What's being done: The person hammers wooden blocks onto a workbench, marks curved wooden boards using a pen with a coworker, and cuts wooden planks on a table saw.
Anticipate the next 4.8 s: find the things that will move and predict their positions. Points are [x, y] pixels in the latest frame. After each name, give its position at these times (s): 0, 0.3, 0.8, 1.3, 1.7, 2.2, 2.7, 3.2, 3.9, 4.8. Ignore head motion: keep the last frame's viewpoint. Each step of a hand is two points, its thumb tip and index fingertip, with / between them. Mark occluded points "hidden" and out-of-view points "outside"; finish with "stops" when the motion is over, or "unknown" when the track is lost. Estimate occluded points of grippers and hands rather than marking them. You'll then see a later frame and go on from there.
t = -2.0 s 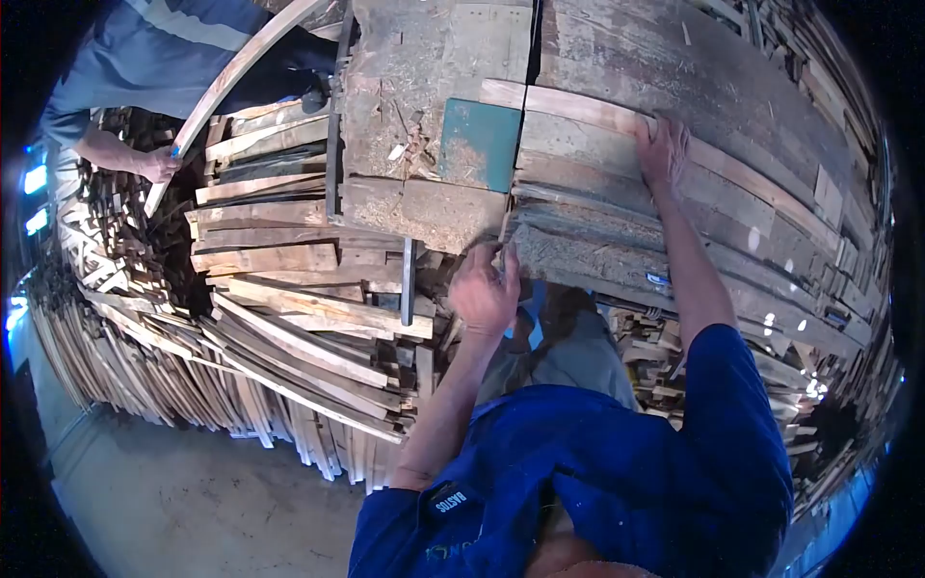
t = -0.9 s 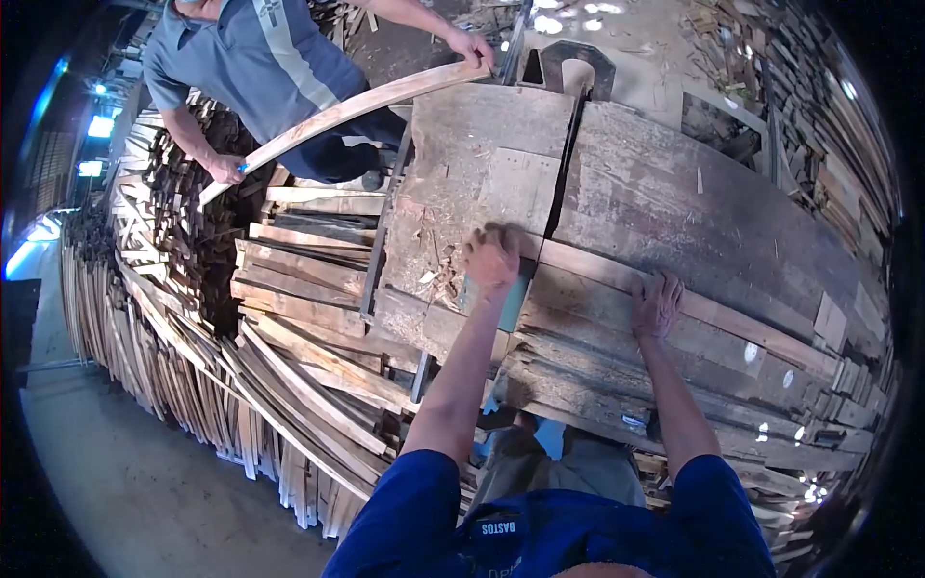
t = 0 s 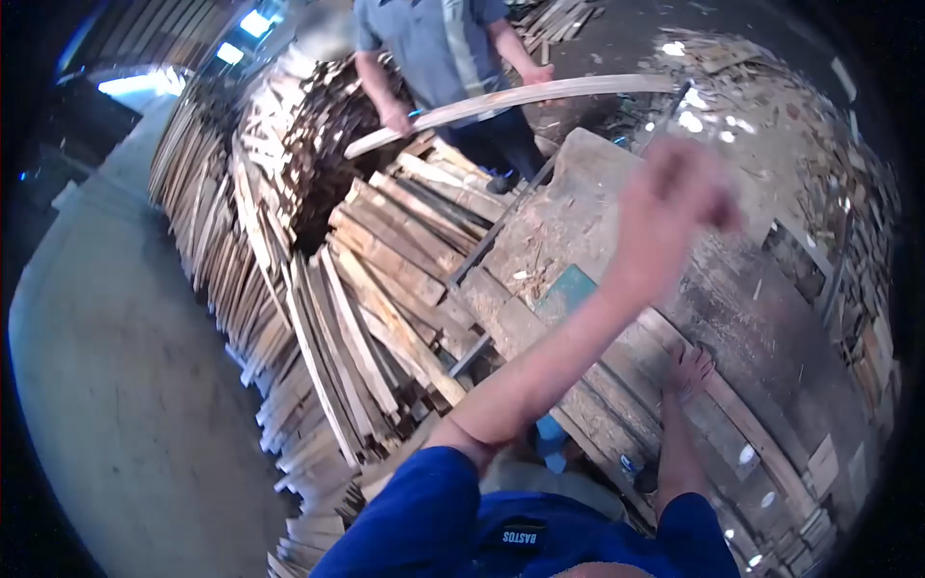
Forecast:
short pale wooden slat: [723, 394] [728, 394] [738, 395] [740, 397] [739, 401] [594, 386] [554, 386] [605, 323] [685, 331] [664, 418]
left hand: [709, 167]/[708, 180] [563, 370]/[557, 364] [545, 372]/[529, 371] [553, 376]/[528, 375] [554, 376]/[530, 375] [542, 373]/[556, 366] [388, 300]/[436, 291] [456, 244]/[482, 238] [614, 327]/[639, 330] [667, 412]/[667, 426]
right hand: [678, 348]/[697, 346] [674, 354]/[701, 340] [712, 398]/[737, 376] [715, 400]/[735, 379] [715, 410]/[729, 387] [578, 428]/[595, 382] [608, 461]/[631, 424] [653, 409]/[680, 382] [733, 432]/[752, 415] [743, 504]/[760, 478]

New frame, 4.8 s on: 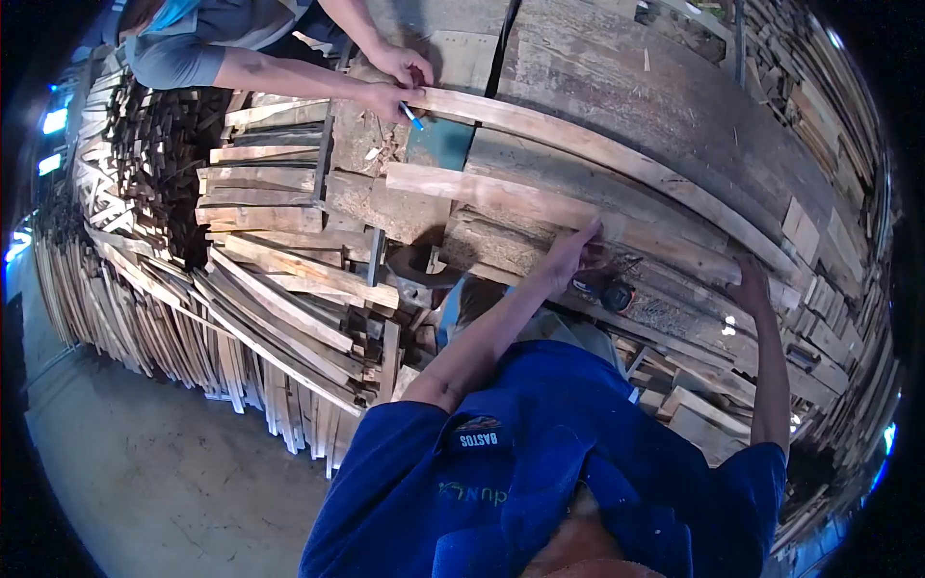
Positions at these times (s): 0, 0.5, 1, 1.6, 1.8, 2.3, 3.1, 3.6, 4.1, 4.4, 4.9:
short pale wooden slat: [600, 221] [620, 251] [630, 253] stops
long curved wooden slat: [636, 165] [636, 165] [636, 165] [623, 159] [606, 155] [605, 151] [593, 152] [590, 149] [598, 152] [613, 162] [623, 178]
left hand: [594, 219]/[603, 233] [600, 265]/[594, 283] [611, 175]/[597, 158] [574, 147]/[579, 130] [573, 145]/[575, 128] [527, 180]/[513, 146] [419, 235]/[413, 234] [420, 238]/[414, 234] [418, 236]/[413, 236] [422, 238]/[418, 238] [417, 242]/[415, 245]
right hand: [730, 288]/[736, 256] [721, 307]/[727, 275] [720, 236]/[727, 216] [620, 179]/[627, 152] [618, 176]/[625, 151] [580, 129]/[596, 124] [550, 128]/[571, 135] [556, 131]/[573, 134] [556, 128]/[576, 133] [549, 128]/[570, 128] [553, 132]/[576, 125]

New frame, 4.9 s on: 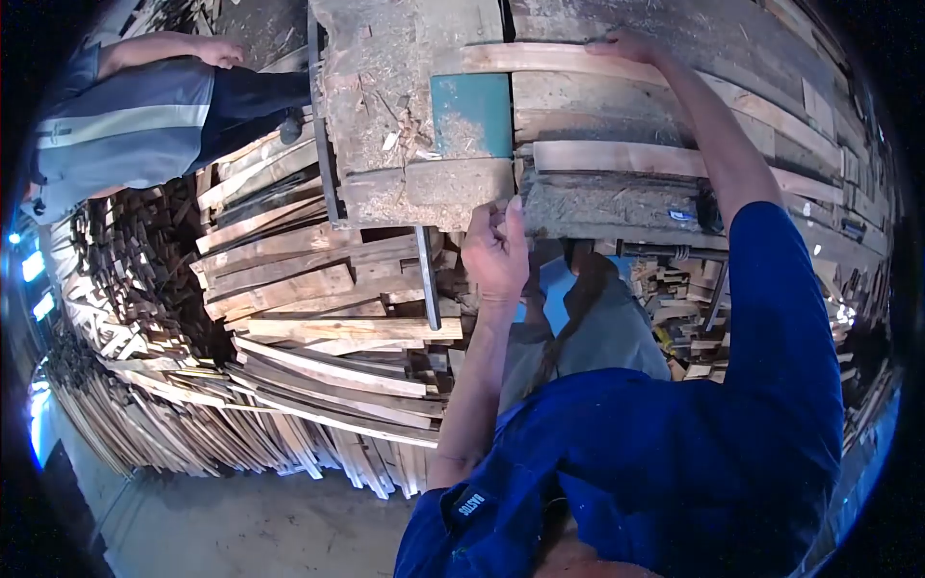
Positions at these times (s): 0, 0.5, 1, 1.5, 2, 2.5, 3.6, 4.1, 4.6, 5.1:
long curved wooden slat: [679, 77] [661, 79] [653, 82] [653, 79] [651, 80] [652, 79] [660, 85] [667, 91] [684, 99] [716, 97]
left hand: [515, 201]/[507, 210] [513, 207]/[501, 210] [512, 210]/[501, 214] [512, 210]/[502, 216] [512, 210]/[502, 216] [512, 210]/[501, 216] [511, 216]/[499, 218] [512, 220]/[501, 221] [511, 221]/[498, 223] [514, 214]/[502, 221]
right hand: [589, 54]/[599, 47] [587, 54]/[599, 48] [590, 54]/[600, 44] [595, 52]/[608, 51] [593, 54]/[608, 49] [593, 51]/[611, 50] [598, 55]/[623, 48] [598, 55]/[622, 46] [601, 53]/[627, 44] [631, 59]/[637, 38]

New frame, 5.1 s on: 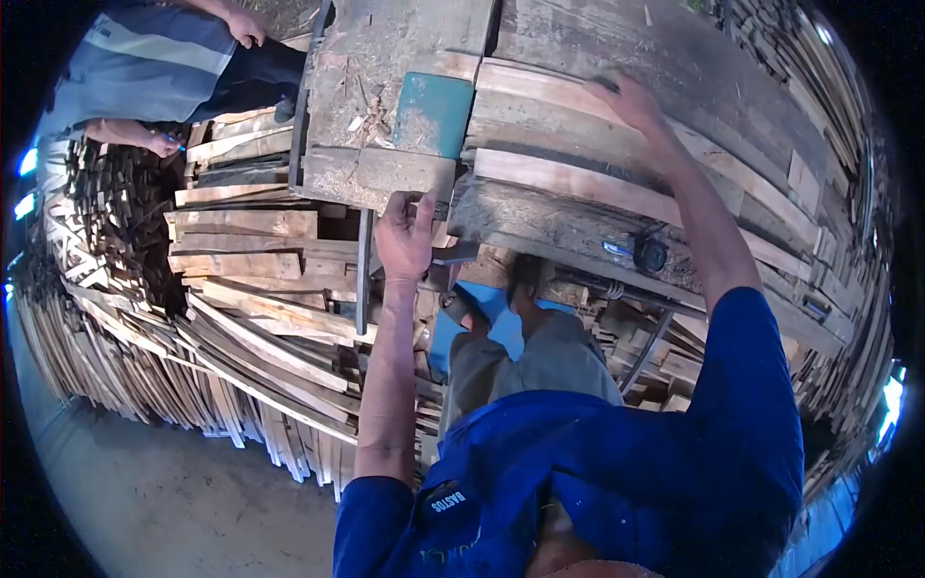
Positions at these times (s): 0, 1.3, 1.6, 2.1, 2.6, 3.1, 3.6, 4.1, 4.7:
short pale wooden slat: [653, 205] [627, 194] [640, 189] [635, 199] [583, 153] [285, 147] [209, 150] hidden hidden
long curved wooden slat: [665, 127] [633, 172] [652, 173] [645, 178] [587, 116] [208, 156] [187, 150] [175, 68] hidden
left hand: [431, 196]/[423, 204] [381, 272]/[390, 278] [446, 379]/[448, 381] [463, 408]/[461, 414] [439, 393]/[440, 396] [405, 429]/[411, 431] [405, 446]/[412, 457] [311, 374]/[317, 378] [411, 82]/[401, 63]
right hand: [587, 85]/[603, 70] [632, 205]/[637, 164] [631, 211]/[644, 177] [629, 214]/[635, 165] [504, 157]/[526, 117] [218, 314]/[219, 254] [198, 228]/[190, 198] [344, 278]/[372, 253] [355, 247]/[396, 235]

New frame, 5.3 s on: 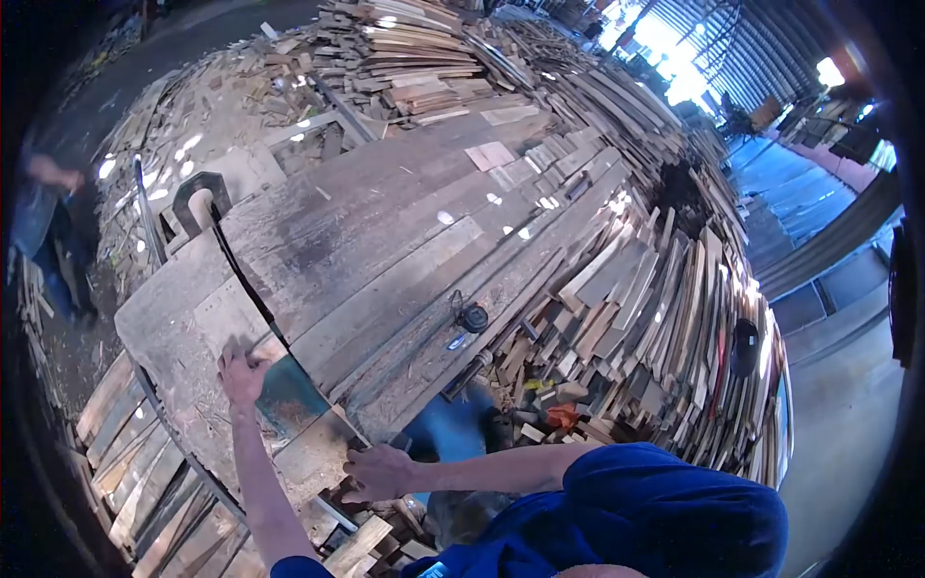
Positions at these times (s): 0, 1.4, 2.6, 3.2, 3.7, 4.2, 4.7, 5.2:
wide yellowish plank with orange streak: outside outside outside outside [417, 490] [484, 384] [457, 294] [451, 253]
left hand: [268, 365]/[237, 338] [405, 560]/[417, 559] outside [443, 547]/[439, 533] outside/[347, 576] [428, 459]/[401, 478] [454, 284]/[431, 296] [468, 221]/[441, 235]
right hand: [348, 500]/[355, 471] [354, 495]/[354, 484] [357, 494]/[361, 476] [396, 566]/[383, 546] [439, 472]/[449, 449] [542, 290]/[539, 288] [509, 276]/[480, 241] [498, 233]/[477, 202]

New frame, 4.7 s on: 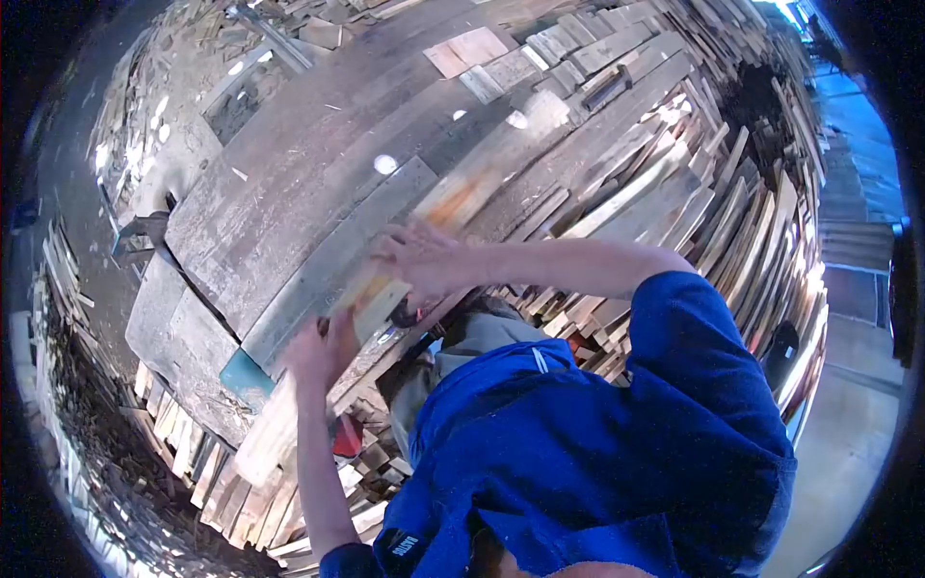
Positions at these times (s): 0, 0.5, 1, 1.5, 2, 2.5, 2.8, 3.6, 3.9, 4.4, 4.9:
wide yellowish plank with orange streak: [405, 260] [391, 209] [347, 237] [331, 246] [336, 245] [356, 238] [364, 233] [381, 197] [390, 189] [397, 198] [415, 332]
left hand: [338, 319]/[321, 326] [363, 215]/[338, 232] [328, 223]/[298, 218] [326, 243]/[301, 246] [329, 243]/[306, 247] [338, 243]/[313, 244] [340, 245]/[314, 247] [332, 249]/[305, 251] [324, 245]/[300, 250] [341, 264]/[332, 261] [434, 382]/[442, 357]
right hand: [411, 301]/[365, 260] [424, 210]/[387, 171] [400, 204]/[372, 173] [407, 202]/[376, 172] [379, 192]/[384, 169] [385, 194]/[394, 172] [387, 195]/[397, 170] [384, 196]/[391, 174] [375, 187]/[387, 170] [364, 199]/[377, 166] [341, 346]/[359, 315]

